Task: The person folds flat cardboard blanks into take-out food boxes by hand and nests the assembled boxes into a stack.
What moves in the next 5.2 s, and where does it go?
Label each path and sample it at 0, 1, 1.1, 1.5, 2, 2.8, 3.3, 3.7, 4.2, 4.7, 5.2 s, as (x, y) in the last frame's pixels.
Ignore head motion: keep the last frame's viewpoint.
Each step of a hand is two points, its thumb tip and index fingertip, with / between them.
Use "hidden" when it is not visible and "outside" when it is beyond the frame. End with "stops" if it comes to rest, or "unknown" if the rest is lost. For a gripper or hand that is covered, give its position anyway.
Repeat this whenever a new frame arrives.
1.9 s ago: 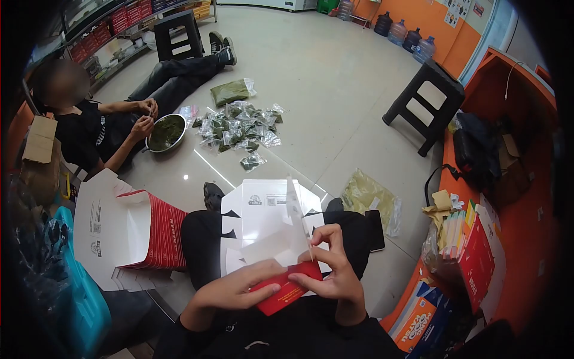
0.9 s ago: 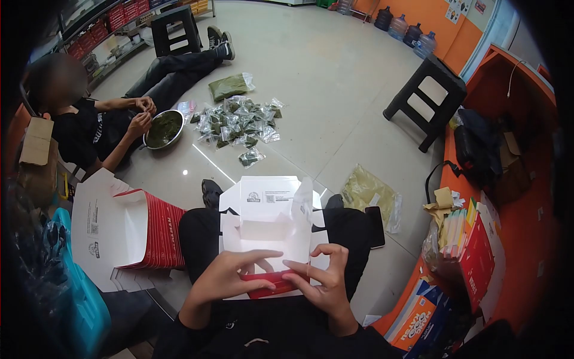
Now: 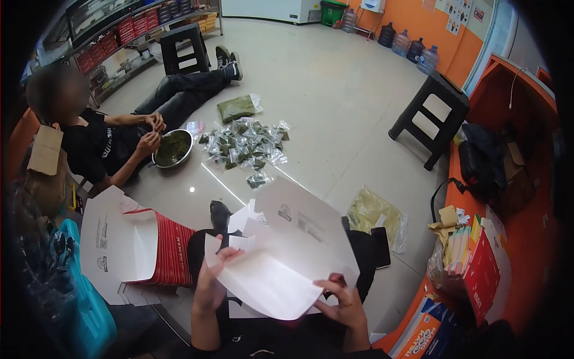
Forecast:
red and white take-out box: (274, 269) (301, 263) (302, 263) (300, 262) (302, 260) (291, 255) (292, 259) (287, 255) (284, 260) (292, 266) (244, 252)
left hand: (219, 260)/(214, 235) (268, 288)/(271, 276) (268, 286)/(273, 274) (269, 284)/(275, 267) (275, 283)/(279, 266) (281, 288)/(267, 252) (283, 290)/(263, 253) (278, 290)/(253, 253) (274, 292)/(250, 254) (275, 291)/(248, 252) (226, 285)/(196, 249)
right hand: (314, 298)/(318, 278) (294, 268)/(296, 255) (294, 267)/(297, 254) (291, 268)/(296, 253) (289, 271)/(295, 252) (326, 278)/(327, 260) (301, 271)/(312, 262) (290, 273)/(294, 258) (293, 274)/(297, 258) (279, 276)/(285, 261) (237, 268)/(245, 247)

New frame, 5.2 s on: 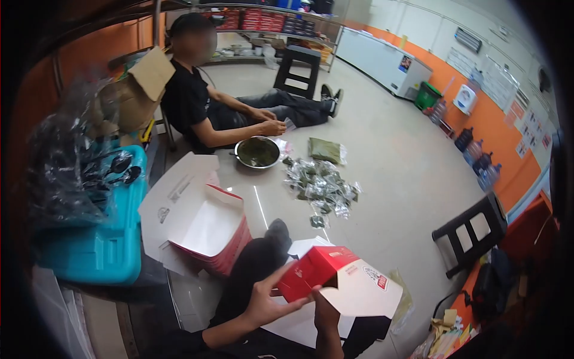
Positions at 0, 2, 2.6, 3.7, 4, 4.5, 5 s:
red and white take-out box: (330, 276) (200, 208) (190, 210) (185, 213) (188, 211) (191, 211) (198, 216)
left hand: (304, 296)/(291, 258) (200, 260)/(198, 254) (200, 263)/(190, 257) (186, 268)/(193, 260) (187, 267)/(194, 258) (191, 268)/(198, 259) (224, 191)/(234, 178)
right hand: (313, 286)/(324, 273) (231, 183)/(234, 187) (230, 178)/(235, 198) (235, 197)/(234, 197) (240, 200)/(238, 200) (243, 201)/(240, 197) (251, 209)/(246, 204)

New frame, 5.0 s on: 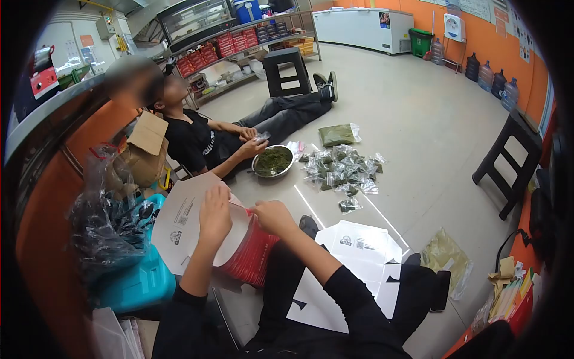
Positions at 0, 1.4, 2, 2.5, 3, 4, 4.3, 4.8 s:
red and white take-out box: (211, 232) (209, 240) (208, 245) (208, 245) (209, 238) (209, 231) stops
left hand: (224, 205)/(228, 192) (226, 216)/(228, 214) (225, 217)/(225, 214) (226, 214)/(228, 211) (232, 210)/(239, 201) (236, 210)/(238, 201) (220, 204)/(222, 201) (225, 208)/(227, 204)
right hand: (258, 214)/(253, 210) (234, 212)/(232, 210) (225, 214)/(228, 209) (226, 209)/(230, 206) (230, 205)/(232, 202) (236, 204)/(241, 204) (251, 205)/(246, 207) (251, 221)/(248, 208)

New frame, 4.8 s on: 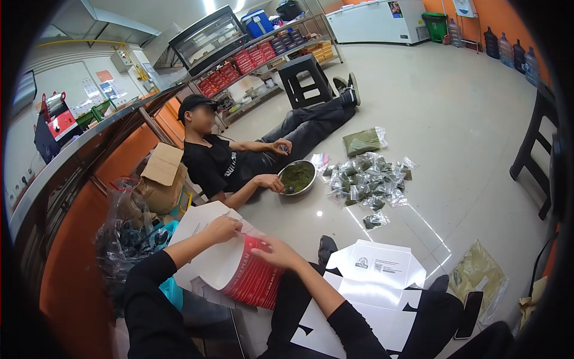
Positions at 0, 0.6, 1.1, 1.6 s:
left hand: (234, 234)/(237, 229) (235, 255)/(226, 239) (240, 263)/(241, 236) (241, 261)/(243, 236)
right hand: (254, 248)/(254, 235) (356, 256)/(353, 245) (412, 246)/(411, 242) (412, 250)/(414, 246)

